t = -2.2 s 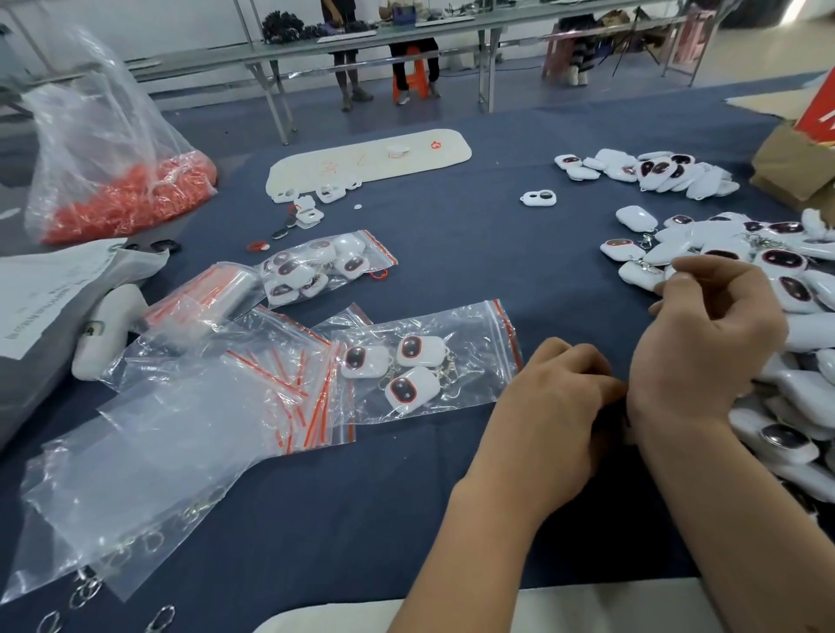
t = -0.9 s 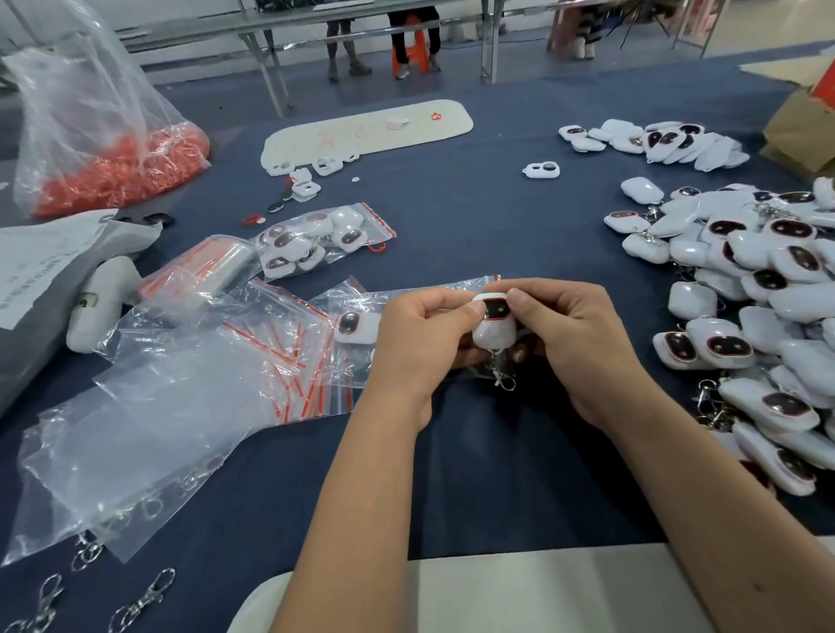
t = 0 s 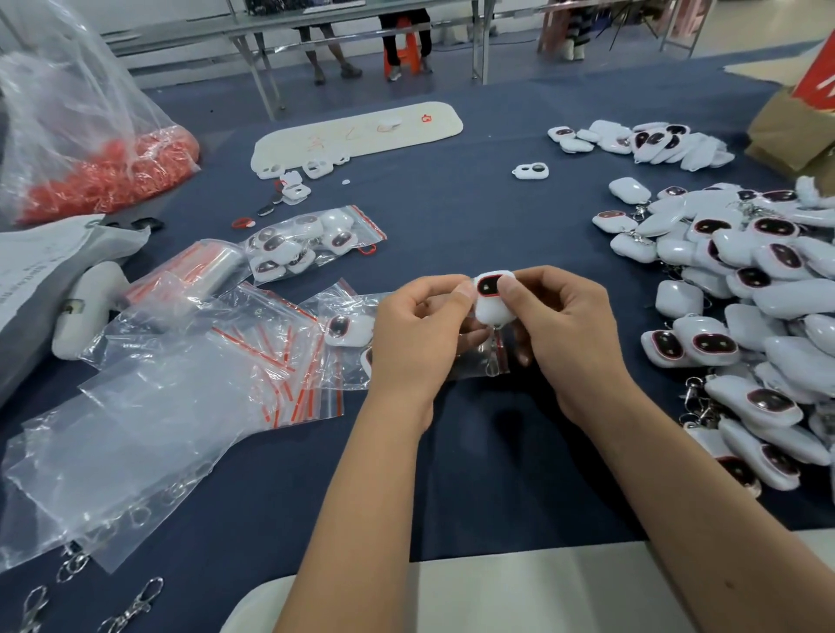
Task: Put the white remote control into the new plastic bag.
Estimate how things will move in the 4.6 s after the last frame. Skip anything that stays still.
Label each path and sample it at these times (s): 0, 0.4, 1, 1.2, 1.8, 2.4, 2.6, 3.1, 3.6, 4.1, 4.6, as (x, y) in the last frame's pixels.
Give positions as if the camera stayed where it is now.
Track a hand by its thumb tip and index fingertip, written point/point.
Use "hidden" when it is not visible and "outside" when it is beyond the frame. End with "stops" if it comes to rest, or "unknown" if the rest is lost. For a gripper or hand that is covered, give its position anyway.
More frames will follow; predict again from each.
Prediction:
clear zip bag with red seal: (372, 339) (372, 339) (372, 339) (372, 339) (372, 339) (372, 339) (372, 339) (372, 339) (372, 339) (372, 339) (394, 339)
white keychain remote: (493, 298) (497, 229) (505, 229) stops
white keychain remote: hidden hidden hidden hidden (492, 309) (489, 317) (491, 317) (479, 304) (486, 307) (482, 296) (540, 259)
left hand: (463, 291)/(473, 288) (461, 295)/(468, 302) (525, 332)/(527, 324) (512, 323)/(518, 320) (472, 299)/(475, 318) (474, 298)/(474, 313) (472, 295)/(472, 316) (463, 289)/(461, 305) (468, 293)/(466, 308) (462, 287)/(460, 299) (508, 319)/(470, 326)
right hand: (506, 278)/(494, 291) (493, 262)/(534, 242) (612, 324)/(620, 291) (597, 289)/(593, 276) (505, 281)/(498, 289) (497, 277)/(484, 281) (497, 278)/(481, 284) (494, 287)/(479, 278) (496, 290)/(481, 294) (479, 309)/(476, 305) (528, 269)/(529, 271)

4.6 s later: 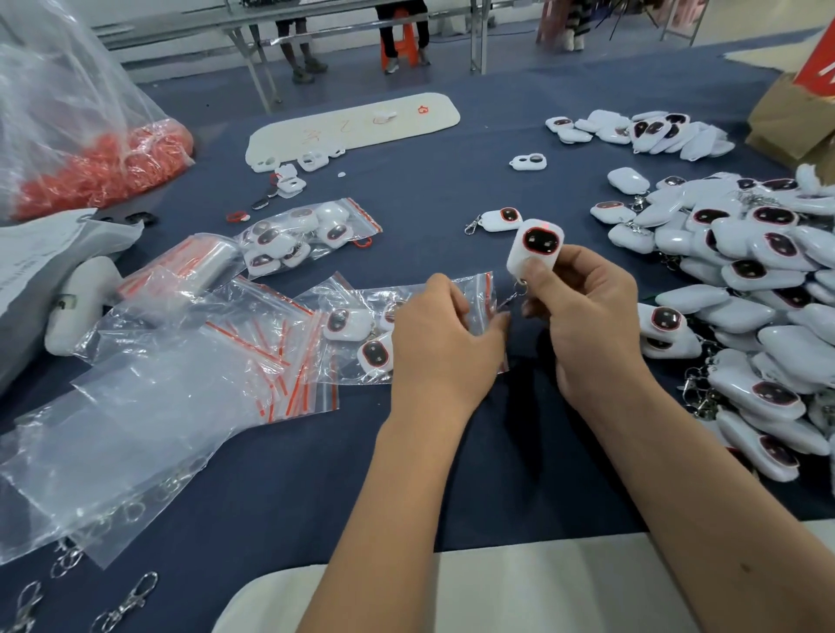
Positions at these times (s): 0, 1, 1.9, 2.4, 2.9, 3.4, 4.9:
clear zip bag with red seal: (389, 332) (377, 332) (407, 333) (391, 335) (371, 336) stops
white keychain remote: (535, 249) hidden (411, 331) (411, 331) hidden hidden hidden
white keychain remote: (659, 320) (659, 320) (557, 313) (525, 320) (500, 317) (482, 292) (475, 289)
left hand: (504, 311)/(466, 318) (464, 293)/(466, 309) (507, 339)/(527, 333) (478, 316)/(494, 306) (465, 288)/(481, 274) (443, 293)/(454, 292) (471, 289)/(473, 297)
right hand: (525, 261)/(525, 262) (489, 291)/(477, 286) (555, 316)/(529, 290) (508, 301)/(531, 285) (473, 307)/(487, 270) (476, 306)/(499, 265) (491, 272)/(472, 273)

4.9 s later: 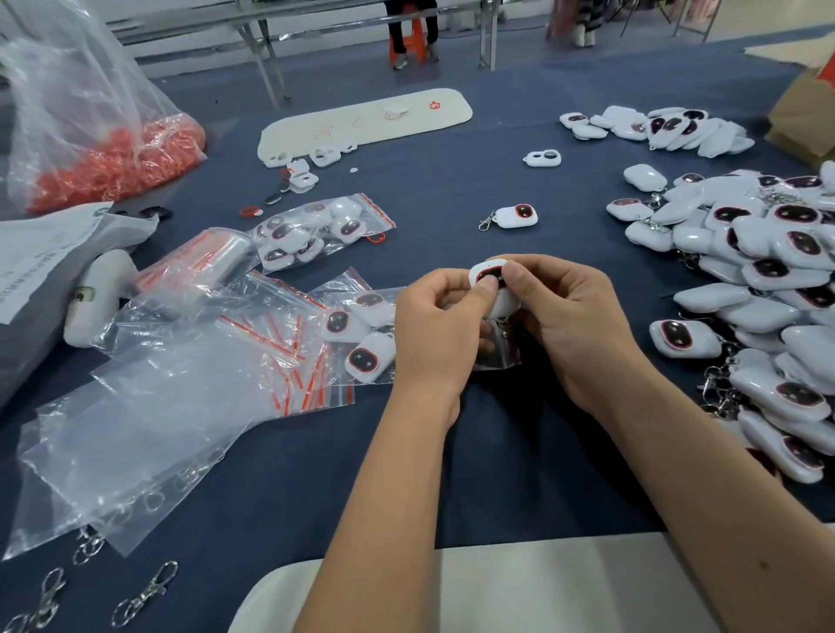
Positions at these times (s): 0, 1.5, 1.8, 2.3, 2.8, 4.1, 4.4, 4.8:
white keychain remote: (493, 285) (516, 219) (501, 194) stops
white keychain remote: (685, 338) (685, 338) (685, 338) (538, 314) (521, 302) (493, 306) stops
left hand: (488, 285)/(489, 293) (470, 270)/(473, 289) (493, 284)/(487, 291) (482, 299)/(490, 296) (480, 284)/(494, 295) (478, 295)/(486, 304) (479, 292)/(485, 300) (470, 292)/(488, 304)
right hand: (508, 268)/(488, 269) (508, 245)/(514, 243) (566, 262)/(562, 251) (532, 328)/(507, 285) (484, 311)/(502, 288) (510, 286)/(486, 277) stops

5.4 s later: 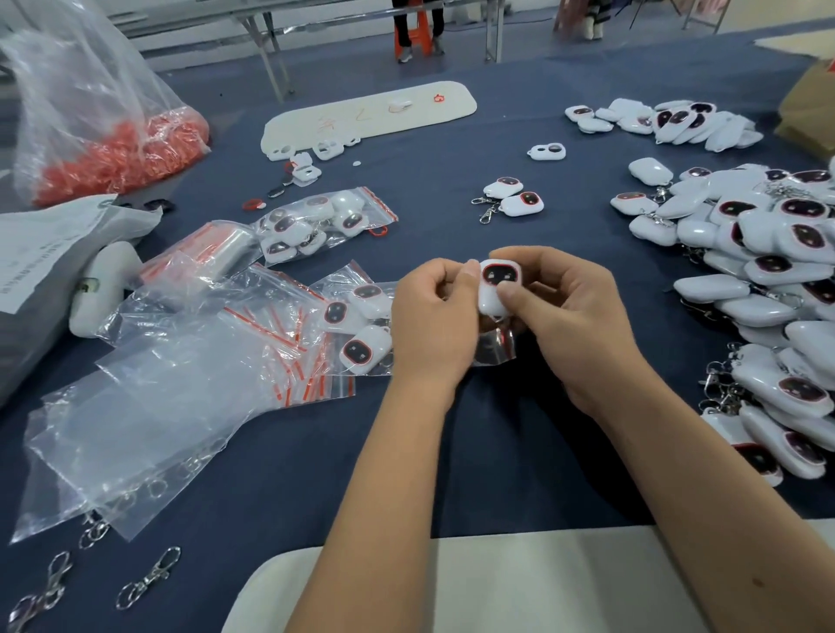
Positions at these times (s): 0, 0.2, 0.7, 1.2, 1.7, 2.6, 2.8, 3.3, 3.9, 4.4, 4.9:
clear zip bag with red seal: (385, 326) (417, 326) (404, 325) (392, 324) (386, 322) (405, 320) (408, 321) (410, 321) (387, 325) (383, 327) (390, 324)
white keychain remote: (498, 287) (545, 261) (531, 264) (521, 261) (496, 277) hidden hidden hidden hidden hidden hidden
white keychain remote: (711, 287) (711, 287) (711, 287) (711, 287) (711, 287) hidden hidden (583, 279) (501, 279) (488, 280) (498, 278)
left hand: (468, 267)/(478, 291) (507, 283)/(518, 302) (516, 294)/(482, 301) (475, 309)/(479, 311) (475, 287)/(478, 288) (497, 293)/(503, 295) (492, 300)/(501, 301) (507, 300)/(514, 300) (475, 269)/(482, 275) (478, 264)/(478, 278) (491, 267)/(489, 277)
right hand: (499, 287)/(492, 263) (545, 258)/(535, 247) (535, 263)/(527, 245) (519, 272)/(522, 244) (490, 291)/(509, 272) (634, 275)/(606, 255) (630, 305)/(625, 264) (586, 283)/(568, 263) (509, 287)/(489, 252) (501, 291)/(485, 258) (506, 274)/(490, 270)

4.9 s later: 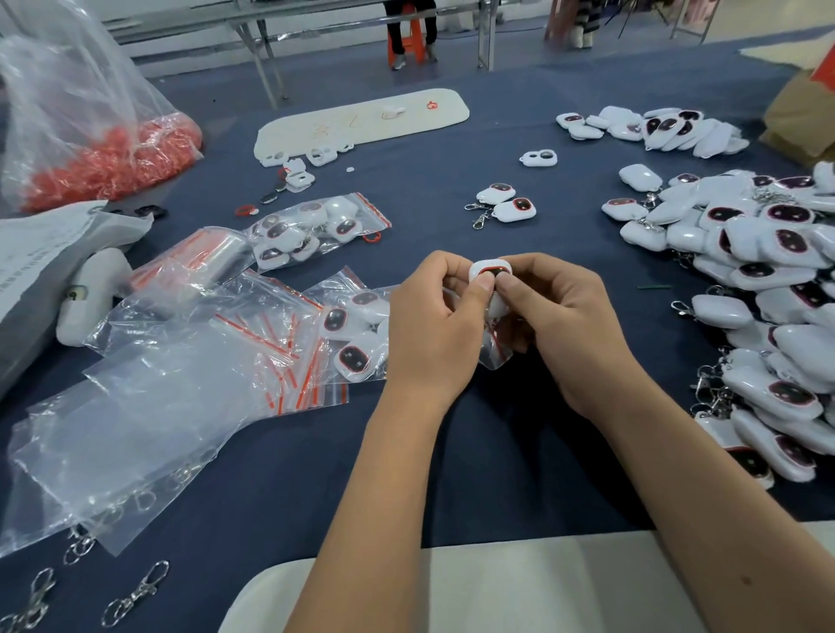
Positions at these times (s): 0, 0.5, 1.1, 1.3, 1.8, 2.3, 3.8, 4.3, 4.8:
clear zip bag with red seal: (382, 332) (382, 331) (379, 332) (381, 330) (384, 330) (380, 330) (410, 327) (383, 335) (383, 335)
white keychain remote: (491, 285) (490, 285) (486, 277) (491, 275) (541, 245) (504, 285) hidden hidden hidden
white keychain remote: (722, 311) (722, 311) (722, 311) (722, 311) (722, 311) (722, 311) hidden hidden (554, 276)
left hand: (484, 273)/(482, 283) (485, 273)/(481, 283) (480, 267)/(478, 277) (476, 264)/(478, 276) (498, 293)/(466, 301) (468, 307)/(463, 308) (537, 304)/(531, 306) (533, 314)/(525, 280) (486, 294)/(502, 277)
right hand: (499, 279)/(483, 275) (498, 280)/(487, 278) (483, 297)/(477, 281) (487, 294)/(483, 279) (540, 246)/(532, 247) (526, 270)/(512, 270) (613, 286)/(657, 263) (603, 310)/(634, 269) (572, 273)/(554, 265)

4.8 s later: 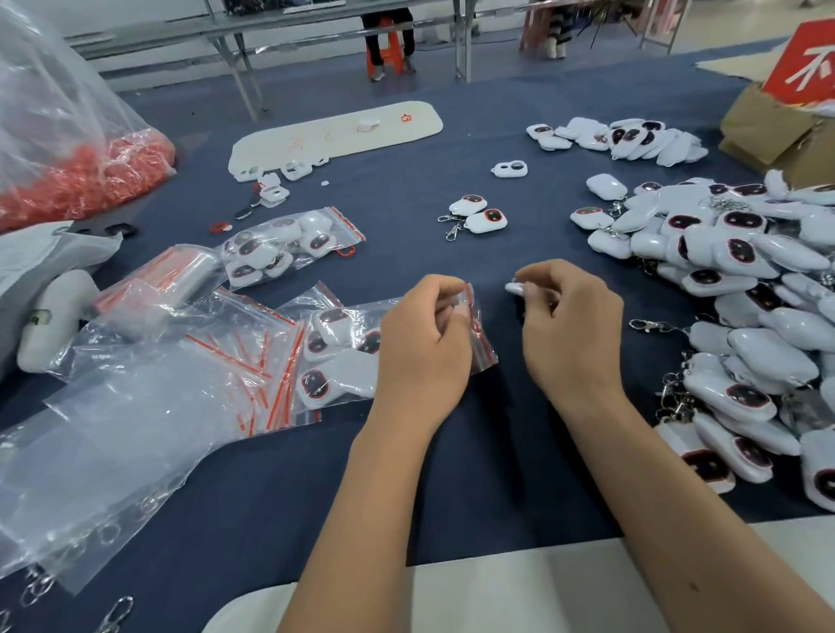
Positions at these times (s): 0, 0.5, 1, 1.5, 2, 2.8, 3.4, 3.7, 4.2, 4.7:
clear zip bag with red seal: (373, 350) (373, 350) (373, 350) (373, 350) (373, 350) (373, 350) (363, 347) (363, 347) (330, 351) (338, 348)
white keychain remote: (519, 288) (477, 306) (465, 307) (457, 310) (461, 301) (455, 294) (524, 257) (519, 259) hidden hidden
left hand: (457, 306)/(472, 289) (461, 295)/(466, 290) (459, 291)/(460, 309) (453, 296)/(456, 307) (453, 293)/(456, 300) (449, 290)/(452, 294) (473, 309)/(446, 303) (457, 325)/(451, 316) (426, 279)/(425, 284) (437, 276)/(433, 281)
right hand: (540, 284)/(523, 275) (492, 265)/(477, 281) (485, 277)/(472, 274) (476, 278)/(462, 273) (473, 286)/(460, 282) (464, 304)/(460, 287) (519, 261)/(523, 246) (514, 261)/(520, 260) (444, 319)/(443, 313) (458, 314)/(453, 307)

